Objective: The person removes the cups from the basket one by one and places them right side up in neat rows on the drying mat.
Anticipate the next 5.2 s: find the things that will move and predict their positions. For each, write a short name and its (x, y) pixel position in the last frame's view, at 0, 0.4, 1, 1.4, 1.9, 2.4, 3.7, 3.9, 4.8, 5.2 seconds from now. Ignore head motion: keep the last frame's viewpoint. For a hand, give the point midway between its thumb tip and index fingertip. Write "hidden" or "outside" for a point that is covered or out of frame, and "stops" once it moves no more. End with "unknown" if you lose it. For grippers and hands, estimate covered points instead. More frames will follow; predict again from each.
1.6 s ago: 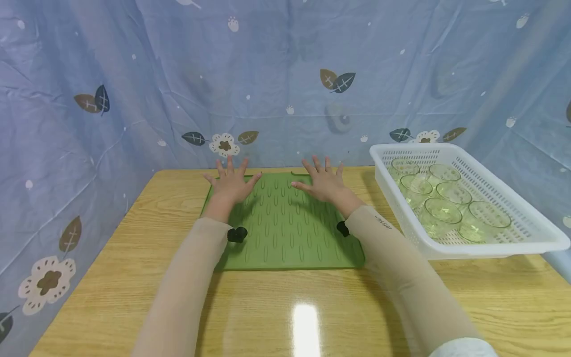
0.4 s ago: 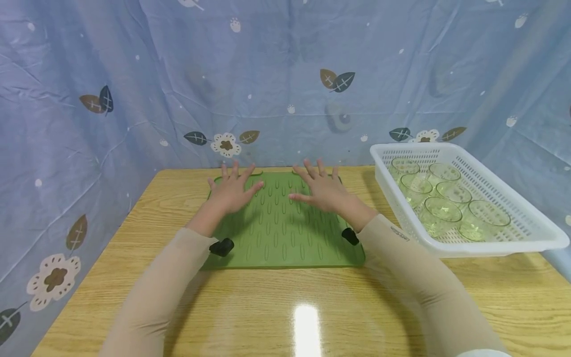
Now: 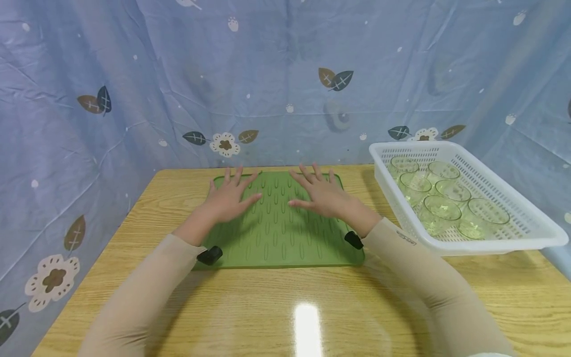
left hand: (260, 182) (256, 195) (232, 211) (218, 221) (215, 231) (211, 236) unknown
right hand: (290, 186) (291, 196) (300, 210) (311, 220) (321, 227) (327, 232) (388, 204) (403, 200) (450, 203) (450, 205)

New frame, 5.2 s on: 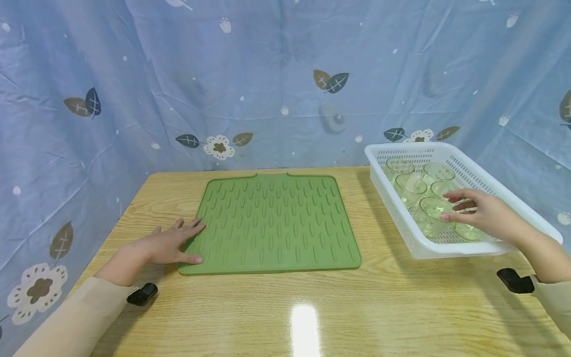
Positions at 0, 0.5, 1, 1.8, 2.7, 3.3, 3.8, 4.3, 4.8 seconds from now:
clear green glass cup: (434, 217) (434, 217) (431, 217) (431, 215) (441, 206) (451, 191) (450, 182) (451, 191) (445, 177)
right hand: (446, 206) (444, 209) (435, 213) (430, 214) (442, 202) (451, 186) (447, 175) (448, 183) (445, 167)

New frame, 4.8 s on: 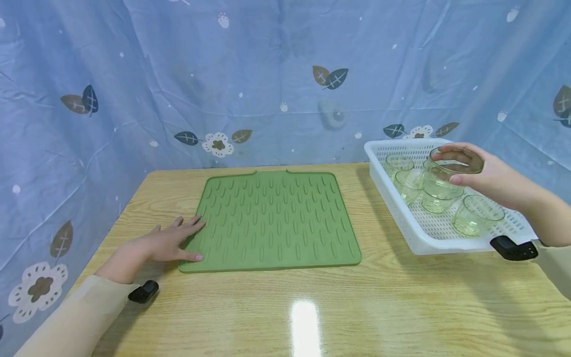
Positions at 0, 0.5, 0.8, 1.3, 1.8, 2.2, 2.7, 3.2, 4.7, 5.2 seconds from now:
clear green glass cup: (446, 175) (404, 159) (372, 150) (324, 157) (284, 180) (265, 185) (258, 179) (251, 184) (237, 188) (237, 188)
right hand: (446, 164) (402, 148) (367, 140) (319, 146) (279, 172) (259, 175) (254, 168) (245, 173) (232, 180) (238, 177)

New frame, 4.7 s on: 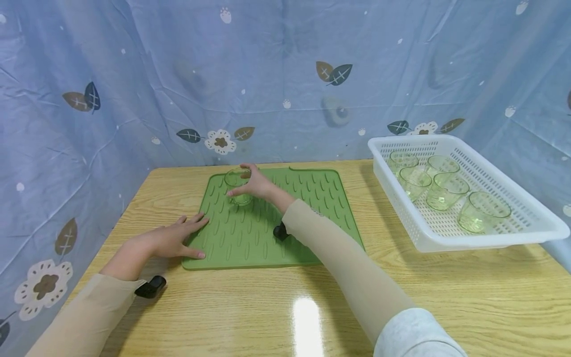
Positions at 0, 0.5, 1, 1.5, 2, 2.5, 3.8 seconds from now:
right hand: (234, 178) (240, 175) (254, 156) (279, 136) (332, 137) (410, 156) (494, 188)

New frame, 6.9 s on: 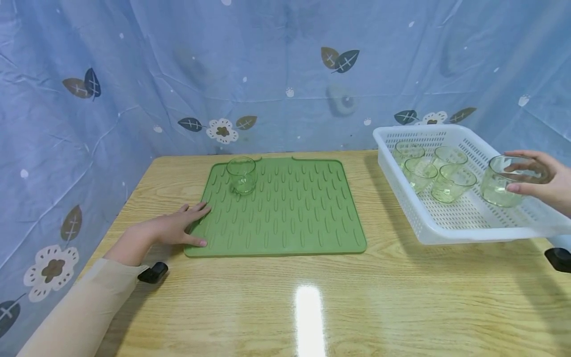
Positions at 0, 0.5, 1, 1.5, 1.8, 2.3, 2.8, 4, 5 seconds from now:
clear green glass cup: (509, 182) (511, 166) (490, 158) (458, 143) (438, 136) (379, 126) (343, 124) (291, 159) (279, 174)
right hand: (505, 167) (512, 154) (493, 145) (460, 129) (437, 121) (377, 115) (340, 112) (286, 148) (275, 165)

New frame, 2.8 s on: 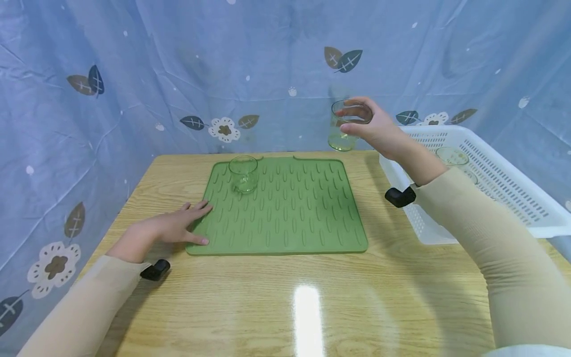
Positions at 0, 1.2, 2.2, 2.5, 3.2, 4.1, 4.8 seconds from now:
clear green glass cup: (346, 125) (292, 159) (280, 173) stops
right hand: (343, 113) (288, 148) (276, 165) stops

